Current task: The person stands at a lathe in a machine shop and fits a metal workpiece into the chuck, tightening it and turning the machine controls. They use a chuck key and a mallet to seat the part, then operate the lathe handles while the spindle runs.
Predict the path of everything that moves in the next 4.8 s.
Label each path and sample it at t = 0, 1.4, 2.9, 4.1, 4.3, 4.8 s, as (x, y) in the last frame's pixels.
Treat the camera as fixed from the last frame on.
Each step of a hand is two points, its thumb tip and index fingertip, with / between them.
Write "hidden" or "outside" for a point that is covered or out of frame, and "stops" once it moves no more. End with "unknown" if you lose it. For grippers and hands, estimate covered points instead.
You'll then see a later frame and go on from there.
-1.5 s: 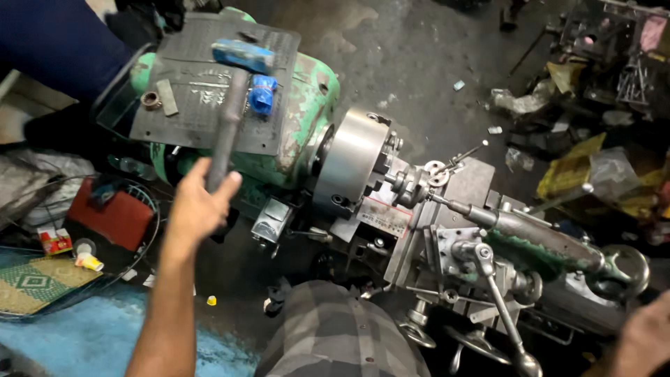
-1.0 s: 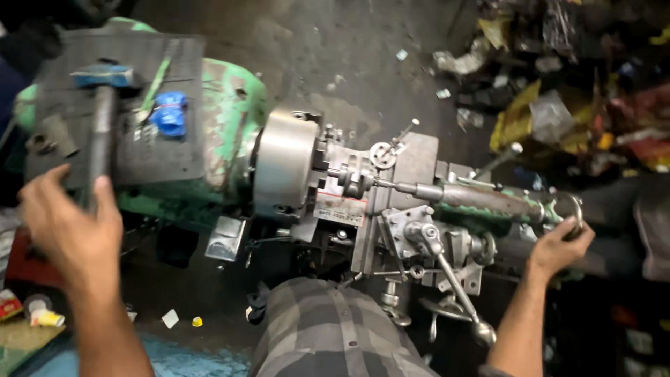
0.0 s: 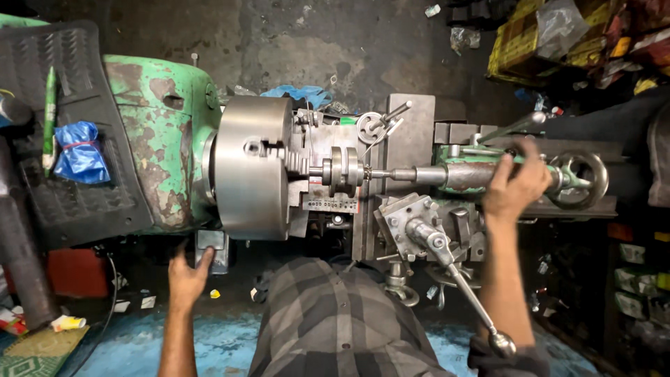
steel T-handle chuck key: hidden hidden hidden hidden (272, 245) (310, 297)
left hand: (213, 242)/(190, 230) (241, 251)/(201, 239) (222, 255)/(193, 239) (256, 233)/(261, 223) (258, 246)/(265, 233) (314, 327)/(318, 315)
right hand: (517, 160)/(531, 144) (507, 164)/(503, 157) (508, 164)/(505, 160) (491, 190)/(516, 161) (494, 267)/(496, 240) (328, 327)/(317, 286)

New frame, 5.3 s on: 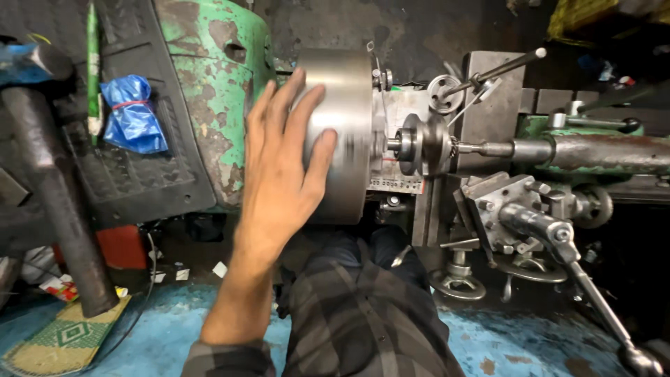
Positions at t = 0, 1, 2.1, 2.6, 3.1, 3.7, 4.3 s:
steel T-handle chuck key: (470, 278) (653, 265) (639, 310) (415, 317) (507, 276) (383, 75) (340, 90)
round steel lathe chuck: (333, 136) (332, 136) (336, 136) (345, 132) (341, 149) (327, 186) (325, 197)
left hand: (326, 140)/(318, 95) (308, 84)/(313, 51) (296, 164)/(284, 130) (299, 119)/(301, 119) (302, 204)/(295, 184) (287, 231)/(274, 211) (385, 99)/(370, 53)
right hand: (568, 320)/(587, 299) (600, 300)/(623, 314) (588, 320)/(608, 322) (411, 323)/(421, 330) (489, 281)/(516, 267) (355, 98)/(405, 91) (378, 170)/(469, 96)

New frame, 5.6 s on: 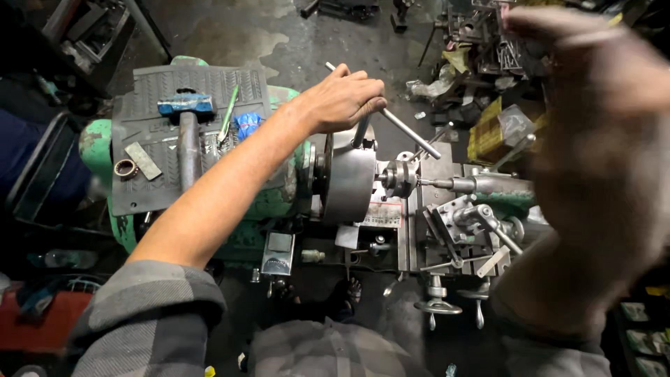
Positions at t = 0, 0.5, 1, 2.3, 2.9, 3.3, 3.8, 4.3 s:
steel T-handle chuck key: (374, 109) (376, 108) (374, 106) (376, 108) (372, 110) (357, 233) (375, 244) (374, 211)
round steel lathe chuck: (350, 178) (350, 178) (350, 178) (350, 178) (350, 178) (350, 178) (355, 166) (353, 163)
left hand: (384, 106)/(371, 104) (385, 102)/(371, 102) (389, 100)/(375, 99) (388, 94)/(378, 94) (386, 103)/(382, 101) (358, 259)/(372, 251) (333, 189)/(325, 170) (327, 219)/(329, 205)
right hand: (466, 68)/(453, 61) (468, 97)/(453, 100) (417, 106)/(417, 111) (522, 82)/(475, 54) (376, 106)/(385, 93) (362, 268)/(356, 234) (385, 259)/(385, 248) (384, 226)/(376, 210)

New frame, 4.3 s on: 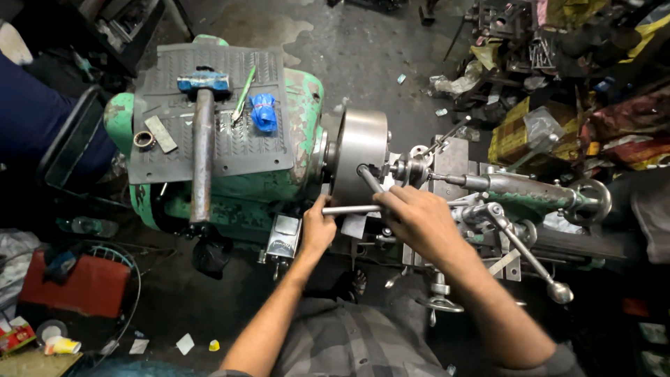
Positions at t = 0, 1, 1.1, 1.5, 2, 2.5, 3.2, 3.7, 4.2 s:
steel T-handle chuck key: (377, 199) (364, 219) (365, 228) (370, 239) (379, 241) (389, 249) (640, 295) (604, 277) (598, 274)
left hand: (333, 206)/(335, 192) (284, 246)/(303, 236) (287, 262)/(303, 254) (296, 249)/(304, 259) (296, 245)/(312, 254) (291, 232)/(320, 249) (276, 242)/(268, 236) (280, 244)/(263, 234) (287, 252)/(260, 235)
right hand: (386, 215)/(379, 198) (419, 242)/(376, 229) (427, 251)/(380, 241) (434, 279)/(400, 266) (447, 282)/(413, 276) (424, 272)/(380, 252) (603, 297)/(612, 310) (589, 292)/(604, 307) (586, 288)/(603, 305)

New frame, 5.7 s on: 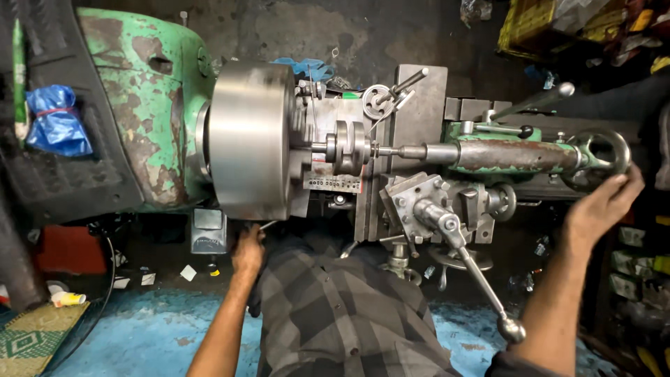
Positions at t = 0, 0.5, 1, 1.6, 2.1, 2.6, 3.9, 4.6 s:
white printed card with red stripe: (334, 173) (334, 173) (334, 173) (334, 173) (334, 176) (342, 173) (338, 186) (334, 174)
left hand: (262, 230)/(263, 218) (223, 223)/(222, 209) (250, 212)/(246, 201) (336, 214)/(338, 204) (344, 186)/(347, 187) (349, 187)/(343, 177) (339, 188)/(332, 175) (344, 180)/(337, 166)
right hand: (627, 172)/(631, 156) (633, 150)/(627, 141) (559, 135)/(560, 122) (561, 139)/(556, 128) stops

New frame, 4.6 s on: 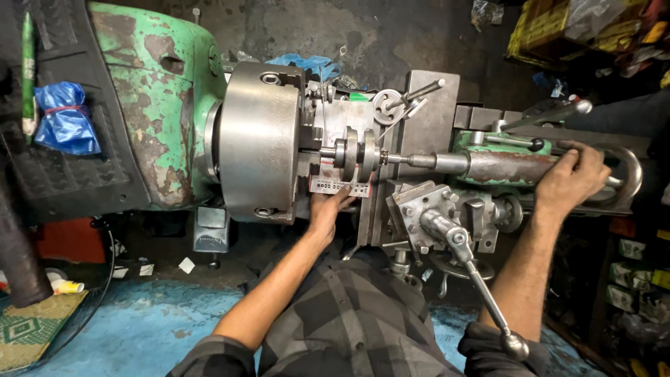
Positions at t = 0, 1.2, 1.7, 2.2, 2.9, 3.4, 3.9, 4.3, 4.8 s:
left hand: (349, 183)/(343, 169) (348, 232)/(331, 249) (281, 238)/(277, 249) (198, 217)/(186, 217) (229, 239)/(199, 203) (232, 224)/(203, 210) (228, 140)/(242, 107) (229, 109)/(245, 81) (227, 110)/(244, 82)
right hand: (571, 151)/(567, 140) (417, 146)/(402, 111) (405, 132)/(387, 95) (536, 142)/(537, 129) (602, 169)/(630, 162) (622, 177)/(647, 165) (549, 156)/(540, 147) stops

